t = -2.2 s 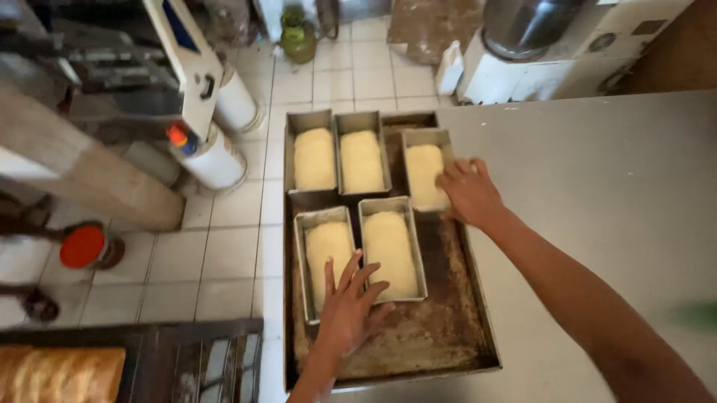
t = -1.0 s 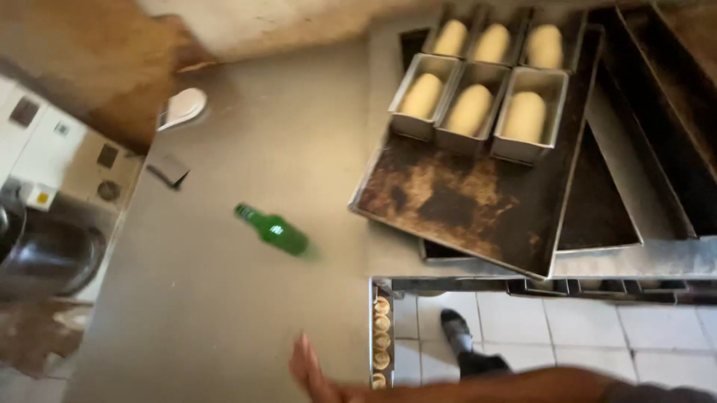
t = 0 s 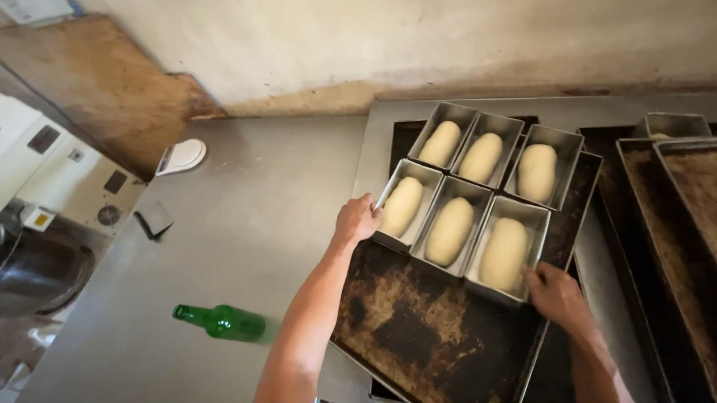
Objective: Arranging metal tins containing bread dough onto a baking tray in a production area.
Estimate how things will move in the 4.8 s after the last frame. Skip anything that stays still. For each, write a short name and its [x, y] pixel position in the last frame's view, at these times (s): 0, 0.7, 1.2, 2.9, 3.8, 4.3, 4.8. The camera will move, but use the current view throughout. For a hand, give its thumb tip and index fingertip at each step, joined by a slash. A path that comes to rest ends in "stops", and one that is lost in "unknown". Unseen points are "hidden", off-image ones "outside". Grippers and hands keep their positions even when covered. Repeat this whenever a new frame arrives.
silver loaf tin with dough: [403, 205] outside outside outside outside outside outside
silver loaf tin with dough: [507, 251] [340, 383] outside outside stops
darker metal loaf tin with dough: [451, 228] [451, 228] hidden [250, 388] outside stops
left hand: [379, 209]/[370, 210] outside outside outside outside outside outside
right hand: [526, 270]/[534, 277] [368, 402]/[371, 386] outside outside/[231, 394] outside outside outside

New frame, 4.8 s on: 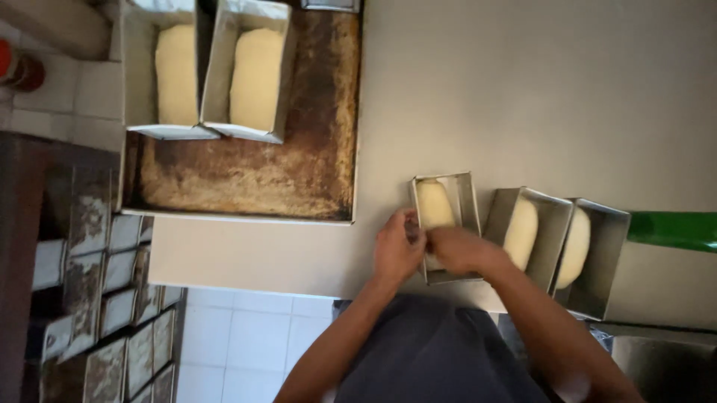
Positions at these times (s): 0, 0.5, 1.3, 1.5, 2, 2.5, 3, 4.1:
silver loaf tin with dough: [447, 226] [447, 235] [449, 235] [452, 238] [451, 226] [453, 234] [459, 237] [503, 212]
left hand: [421, 229]/[414, 211] [422, 231]/[417, 215] [422, 237]/[416, 217] [424, 238]/[419, 219] [425, 236]/[417, 216] [428, 243]/[419, 225] [427, 238]/[421, 220] [518, 278]/[521, 225]
right hand: [434, 249]/[432, 245] [429, 225]/[423, 219] [423, 225]/[423, 223] [426, 214]/[432, 208] [435, 267]/[435, 266] [424, 231]/[424, 228] [432, 253]/[431, 250] [501, 227]/[507, 227]

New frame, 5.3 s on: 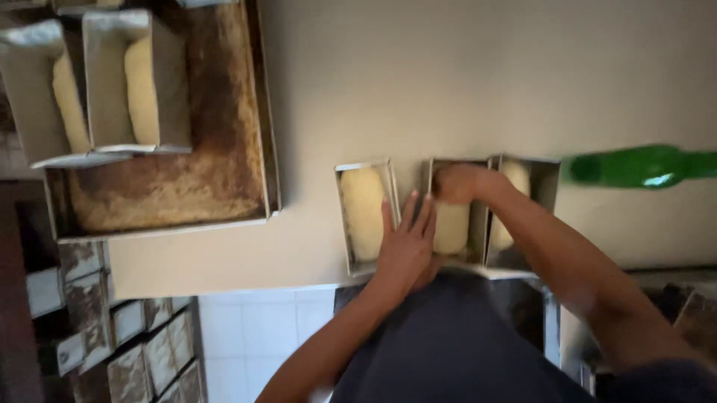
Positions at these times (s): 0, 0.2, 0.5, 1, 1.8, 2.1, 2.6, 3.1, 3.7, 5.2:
silver loaf tin with dough: [459, 212] [460, 210] [463, 208] [462, 209] [463, 214] [462, 215] [435, 211] stops
left hand: [444, 260]/[434, 204] [441, 259]/[435, 203] [439, 258]/[437, 206] [441, 259]/[436, 205] [437, 260]/[436, 207] [436, 258]/[434, 210] [460, 273]/[452, 214] [472, 274]/[467, 215] [472, 277]/[470, 218] [475, 274]/[473, 217]
right hand: [439, 199]/[449, 197] [457, 232]/[463, 228] [450, 254]/[455, 245] [438, 213]/[435, 210] [445, 235]/[453, 233] [442, 199]/[451, 200] [483, 222]/[484, 223] [472, 209]/[472, 206] [476, 250]/[476, 246] [474, 277]/[472, 265]

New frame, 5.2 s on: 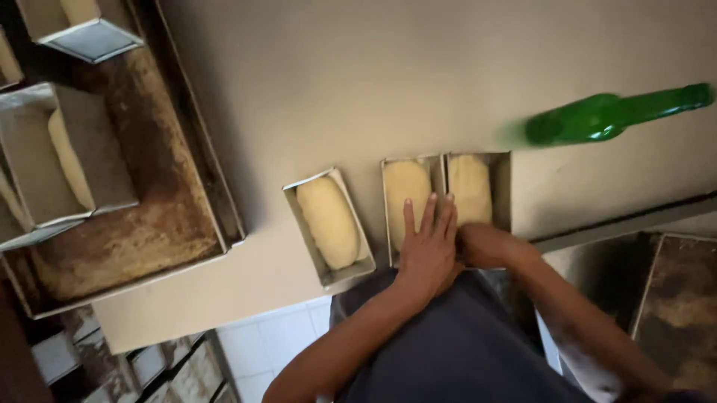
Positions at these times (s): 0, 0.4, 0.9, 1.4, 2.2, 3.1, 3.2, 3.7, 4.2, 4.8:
silver loaf tin with dough: [328, 226] [328, 226] [328, 226] [328, 226] [328, 226] [328, 226] [328, 226] [353, 283] [426, 223] [426, 223]
silver loaf tin with dough: [414, 209] [414, 209] [414, 209] [414, 209] [414, 209] [433, 218] [432, 221] [390, 231] [381, 217] [355, 227]
darker metal loaf tin with dough: [478, 208] [478, 208] [478, 208] [478, 208] [478, 208] [508, 219] [506, 224] [419, 193] [322, 226] [292, 223]
left hand: [459, 260]/[453, 203] [460, 260]/[454, 204] [462, 260]/[450, 204] [459, 255]/[447, 197] [463, 257]/[455, 199] [455, 283]/[468, 217] [418, 284]/[463, 223] [361, 245]/[409, 202] [417, 222]/[344, 189] [411, 239]/[401, 198]
right hand: [459, 260]/[456, 247] [455, 212]/[455, 199] [470, 215]/[476, 214] [475, 223]/[481, 221] [465, 255]/[462, 247] [493, 167]/[493, 165] [511, 178]/[511, 180] [486, 220]/[484, 220] [452, 212]/[453, 211] [427, 189]/[435, 189]

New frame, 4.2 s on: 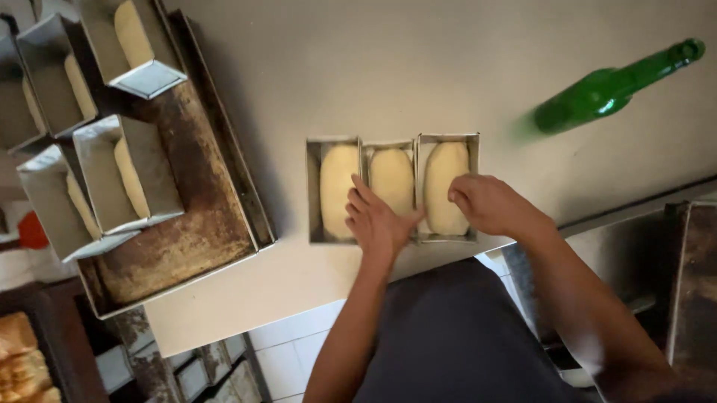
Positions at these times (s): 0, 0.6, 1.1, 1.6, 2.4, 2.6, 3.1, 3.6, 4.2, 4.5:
silver loaf tin with dough: [390, 188] [377, 197] stops
darker metal loaf tin with dough: [336, 190] [303, 189] stops
left hand: [422, 207]/[353, 176] [416, 225]/[406, 184] [428, 258]/[416, 193] [430, 259]/[416, 189] [434, 256]/[420, 186] [430, 261]/[419, 189] [428, 258]/[414, 187] stops
right hand: [455, 197]/[456, 198] [430, 183]/[438, 184] [429, 191]/[433, 189] [440, 228]/[447, 226] [420, 201]/[422, 198] [433, 182]/[435, 179] [435, 216]/[440, 213] [434, 248]/[438, 243] [418, 203]/[417, 201] [422, 185]/[421, 181]

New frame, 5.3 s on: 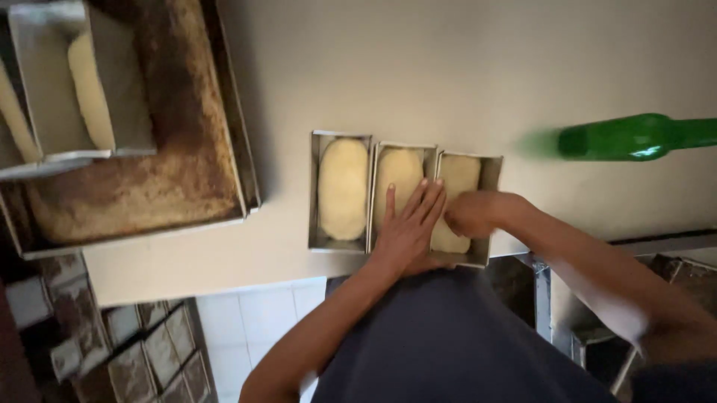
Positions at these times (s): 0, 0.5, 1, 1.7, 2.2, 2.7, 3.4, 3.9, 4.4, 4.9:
darker metal loaf tin with dough: [341, 191] [341, 191] [341, 191] [347, 197] [324, 200] [328, 204] [319, 204] [317, 208] [302, 210] [294, 213]
left hand: [451, 268]/[443, 190] [451, 263]/[443, 186] [452, 272]/[446, 195] [386, 212]/[381, 195] [381, 212]/[378, 198] [382, 220]/[380, 208] [380, 218]/[375, 200] [378, 218]/[372, 200] [309, 207]/[307, 193] [309, 209]/[308, 198]
right hand: [460, 240]/[469, 230] [433, 236]/[431, 229] [444, 195]/[450, 192] [407, 187]/[414, 186] [397, 245]/[400, 241] [401, 180]/[396, 174] [397, 221]/[397, 214] [407, 181]/[407, 175] [342, 187]/[350, 186] [336, 234]/[338, 232]

